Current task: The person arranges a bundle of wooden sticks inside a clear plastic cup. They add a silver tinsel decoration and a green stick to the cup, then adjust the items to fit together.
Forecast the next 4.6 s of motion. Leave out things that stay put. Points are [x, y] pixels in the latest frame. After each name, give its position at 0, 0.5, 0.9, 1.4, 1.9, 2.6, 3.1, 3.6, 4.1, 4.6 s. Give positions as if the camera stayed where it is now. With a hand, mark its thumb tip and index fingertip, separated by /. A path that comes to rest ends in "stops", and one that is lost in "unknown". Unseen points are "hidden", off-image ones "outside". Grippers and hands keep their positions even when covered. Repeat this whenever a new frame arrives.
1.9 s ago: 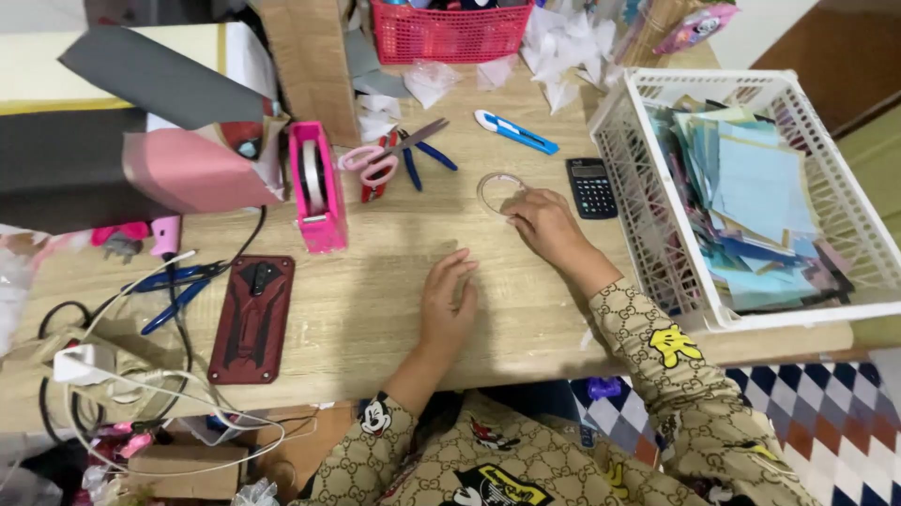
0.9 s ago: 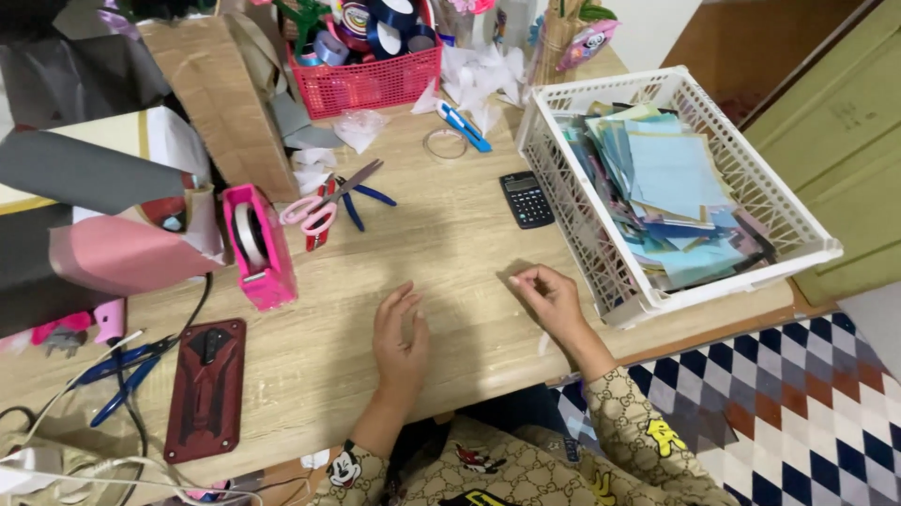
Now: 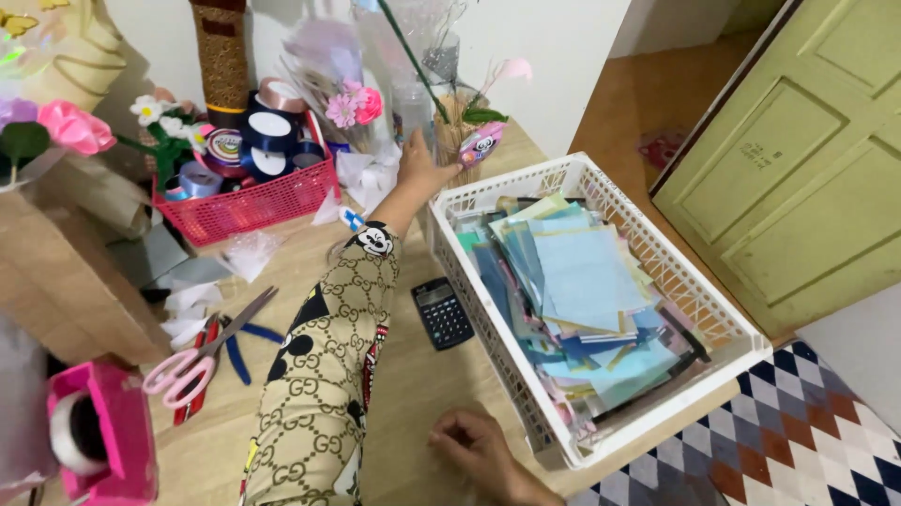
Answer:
clear plastic cup of wooden sticks: [453, 143] [456, 149] [456, 143] [448, 118] [372, 221] [352, 343] [337, 368] stops
long green floral sticks: [412, 59] [397, 52] [398, 56] [388, 40] [306, 135] [565, 279] [519, 413] [609, 394] [366, 304] [256, 278]
silver tinsel mesh decoration: [441, 63] [437, 62] [435, 64] [419, 19] [417, 109] [415, 283] [370, 321] stops
pink snack packet on a stick: [480, 143] [471, 146] [480, 145] [483, 101] [412, 184] [405, 323] [400, 338] stops
green artificial leaf sprig: [481, 115] [483, 115] [479, 113] [470, 67] [384, 138] [360, 292] [343, 308] stops
pale pink petal flower stem: [511, 70] [510, 71] [511, 72] [499, 3] [438, 86] [186, 433] hidden hidden hidden hidden
left hand: [462, 167]/[415, 126] [456, 154]/[432, 119] [476, 159]/[430, 121] [469, 119]/[417, 97] [397, 223]/[308, 189] [383, 375]/[300, 363] [295, 396]/[278, 391] [279, 402]/[275, 397] [262, 430]/[260, 421] [259, 432]/[260, 423]
right hand: [432, 433]/[437, 442] [427, 442]/[439, 448] [428, 438]/[436, 445] [444, 426]/[445, 434] [452, 409]/[450, 416] [371, 414]/[389, 344] [391, 411]/[447, 333] [511, 360]/[492, 346] [309, 317]/[299, 315] [243, 257]/[260, 266]

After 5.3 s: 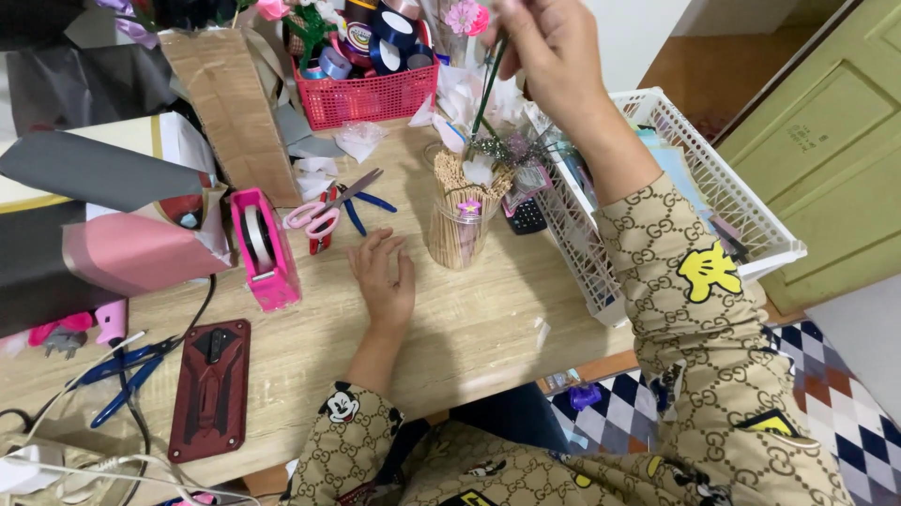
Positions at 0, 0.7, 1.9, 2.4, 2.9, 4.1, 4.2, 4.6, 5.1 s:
clear plastic cup of wooden sticks: [462, 211] [462, 211] [462, 211] [462, 211] [462, 211] [462, 211] [462, 211] [454, 186] [419, 212]
long green floral sticks: [496, 67] [364, 237] [430, 283] stops
silver tinsel mesh decoration: [518, 148] [518, 148] [518, 148] [518, 148] [518, 148] [518, 148] [518, 148] [514, 138] [410, 170]
pink snack packet on a stick: [529, 179] [529, 179] [529, 179] [529, 179] [529, 179] [529, 179] [529, 179] [520, 186] [440, 223]
green artificial leaf sprig: [489, 134] [489, 134] [489, 134] [489, 134] [489, 134] [489, 134] [489, 134] [489, 139] [453, 182]
pale pink petal flower stem: [462, 110] [462, 110] [462, 110] [462, 110] [462, 110] [462, 110] [462, 110] [502, 91] [491, 128]
left hand: [402, 254]/[404, 242] [323, 298]/[304, 268] [440, 194]/[437, 193] [473, 246]/[474, 244] [553, 322]/[549, 290] [485, 251]/[474, 236] [479, 237]/[422, 209] [492, 222]/[416, 170] [413, 233]/[393, 189]
right hand: [505, 2]/[492, 18] [397, 262]/[388, 252] [421, 292]/[416, 270] [506, 262]/[515, 241] [693, 310]/[699, 301] [798, 310]/[797, 311] [664, 314]/[669, 313] [517, 210]/[549, 165] [455, 264]/[480, 195]

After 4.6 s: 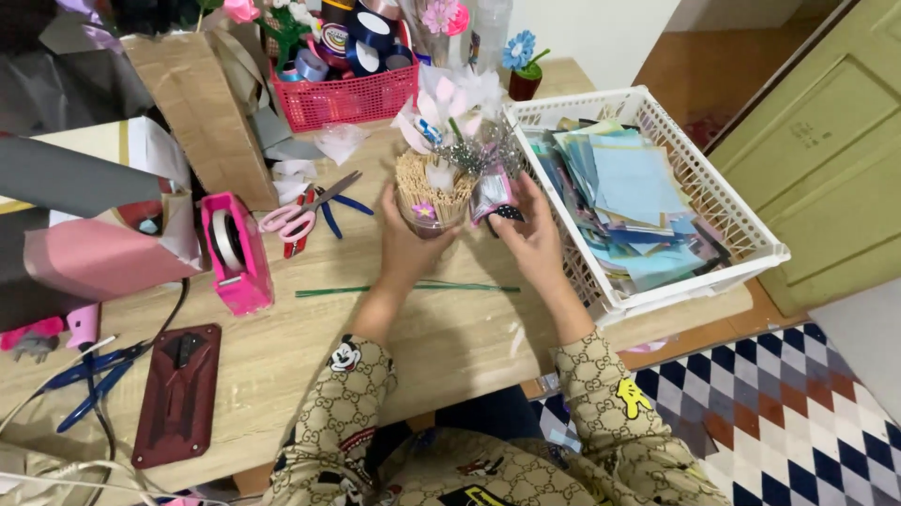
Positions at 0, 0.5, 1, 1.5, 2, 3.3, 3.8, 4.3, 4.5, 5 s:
clear plastic cup of wooden sticks: [431, 194] [398, 218] [401, 229] [402, 217] stops
silver tinsel mesh decoration: [483, 148] [382, 179] [385, 184] [377, 189] stops
pink snack packet on a stick: [494, 194] [416, 231] stops
green artificial leaf sprig: [462, 148] [429, 189] [429, 188] [455, 212] [364, 336] [269, 15] [275, 25] [281, 35] stops
pale pink petal flower stem: [436, 110] [465, 143] [470, 150] [462, 152] stops
left hand: [467, 230]/[392, 178] [391, 240]/[372, 196] [393, 255]/[372, 200] [345, 225]/[342, 202] [375, 352]/[377, 333] [299, 41]/[295, 37] [302, 37]/[279, 22] [317, 64]/[277, 18] [308, 86]/[269, 32] [417, 270]/[335, 205]
right hand: [493, 218]/[526, 173] [429, 272]/[454, 203] [433, 210]/[442, 194] [475, 222]/[475, 206] [399, 333]/[385, 315] unknown

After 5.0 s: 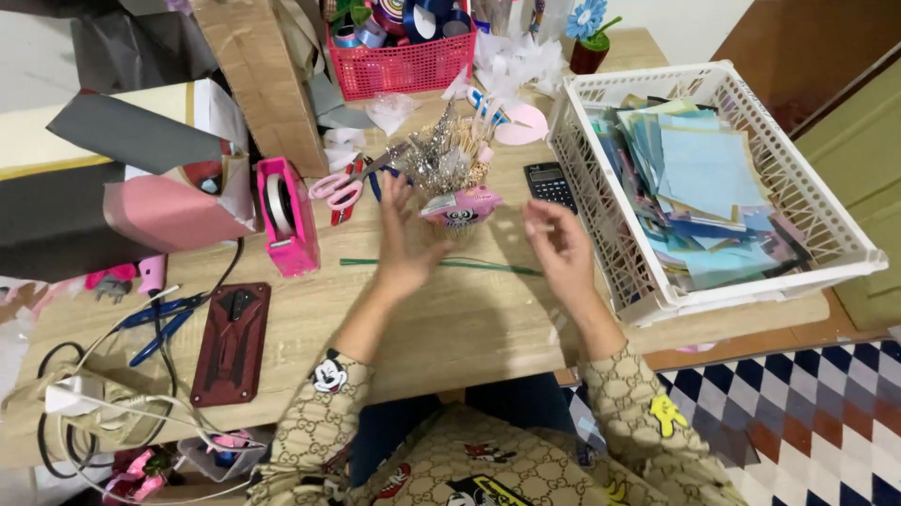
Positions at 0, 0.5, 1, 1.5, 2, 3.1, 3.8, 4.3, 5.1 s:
clear plastic cup of wooden sticks: [450, 176] [443, 196] [444, 197] [441, 181] [433, 183] [418, 183] [381, 213] stops
silver tinsel mesh decoration: [429, 157] [433, 173] [430, 174] [379, 159] [380, 151] [369, 147] [365, 143] [330, 88] [400, 18]
pink snack packet on a stick: [460, 208] [457, 221] [461, 222] [427, 224] [418, 222] [417, 220] [414, 207] [324, 232] [353, 184]
pale pink petal flower stem: [517, 125] [521, 129] [532, 129] [502, 156] [484, 145] hidden hidden hidden hidden
white petal on a stick: hidden hidden hidden [517, 217] [489, 229] stops
left hand: [462, 244]/[386, 174] [490, 240]/[403, 174] [478, 243]/[396, 183] [461, 257]/[412, 184] [451, 258]/[409, 190] [450, 243]/[398, 171] [423, 219]/[400, 191] [335, 231]/[331, 222] [367, 201]/[373, 220]
right hand: [526, 226]/[531, 201] [485, 178]/[477, 167] [472, 160]/[461, 155] [545, 212]/[540, 212] [458, 183]/[464, 162] [489, 125]/[494, 95] [404, 169]/[405, 163] [381, 121]/[390, 115] [444, 20]/[452, 21]

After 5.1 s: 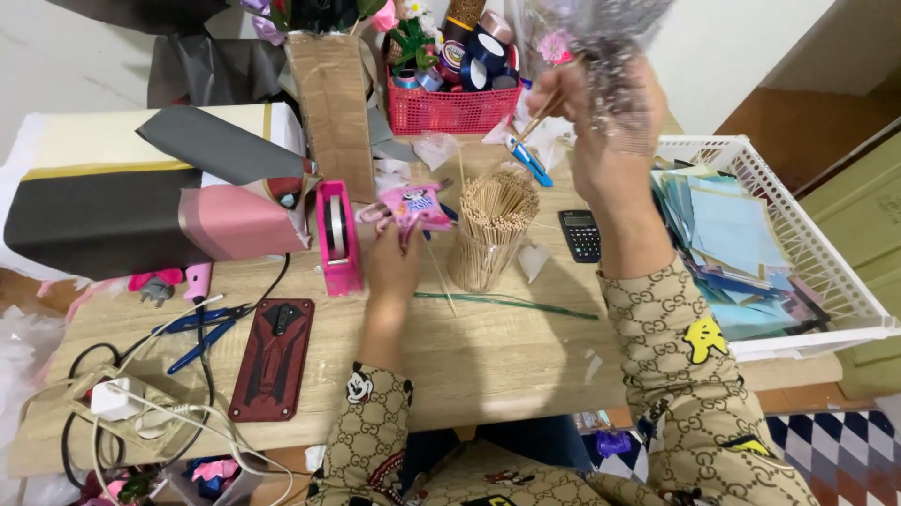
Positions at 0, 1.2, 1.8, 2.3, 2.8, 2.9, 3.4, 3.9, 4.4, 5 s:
clear plastic cup of wooden sticks: [490, 232] [490, 232] [490, 232] [527, 239] [522, 259] [505, 264] [510, 253] [506, 227] [509, 219] [499, 216]
silver tinsel mesh decoration: [615, 70] [449, 316] [475, 336] stops
pink snack packet on a stick: [408, 208] [448, 218] stops
left hand: [419, 225]/[420, 243] [406, 266]/[413, 269] [463, 282]/[428, 244] [509, 288]/[474, 217] [488, 282]/[482, 226] [488, 281]/[483, 230] [483, 282]/[474, 225] [505, 284]/[462, 214] [508, 279]/[464, 205] [509, 282]/[457, 210]
right hand: [565, 73]/[570, 74] [467, 309]/[452, 287] [495, 257]/[569, 169] [461, 278]/[507, 222] [528, 279]/[553, 210] [489, 293]/[485, 241] [487, 305]/[483, 222] [487, 253]/[498, 184] [529, 246]/[548, 157] [533, 235]/[538, 193]

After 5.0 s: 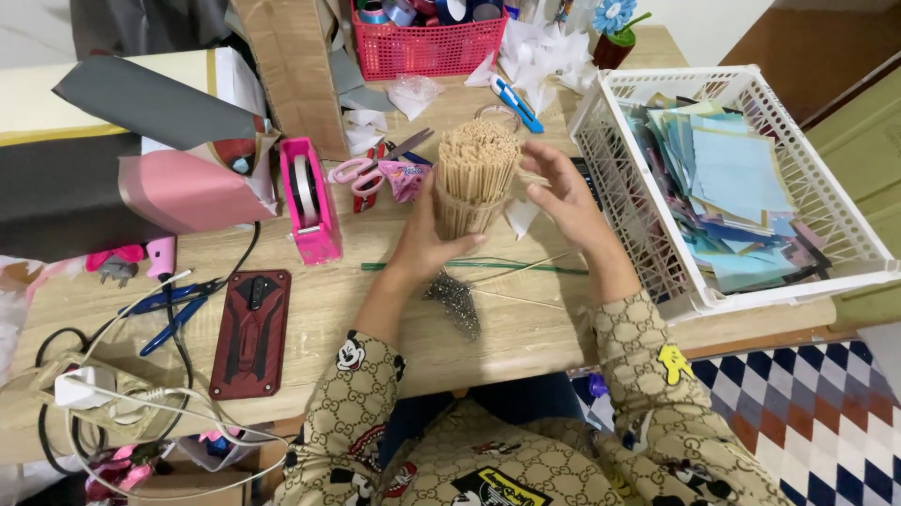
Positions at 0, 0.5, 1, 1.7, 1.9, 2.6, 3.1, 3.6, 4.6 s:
clear plastic cup of wooden sticks: [474, 177] [401, 166] [336, 287] [421, 266] [436, 252] [470, 250] [476, 299] [466, 254] [460, 256]
long green floral sticks: [476, 263] [474, 261] [501, 215] [533, 194] stops
silver tinsel mesh decoration: [455, 301] [453, 300] [465, 220] [483, 180] stops
white petal on a stick: [521, 216] [521, 216] [524, 190] [540, 164] stops
left hand: [497, 244]/[438, 165] [437, 223]/[366, 161] [411, 323]/[364, 299] [459, 326]/[384, 256] [461, 320]/[399, 234] [491, 294]/[428, 206] [479, 337]/[443, 255] [482, 311]/[418, 238] [480, 310]/[416, 240]
right hand: [522, 190]/[527, 141] [498, 283]/[487, 272] [517, 227]/[510, 212] [503, 200]/[500, 183] [482, 209]/[472, 202] [462, 302]/[493, 204] [485, 335]/[501, 255] [471, 278]/[495, 204] [503, 245]/[499, 239]

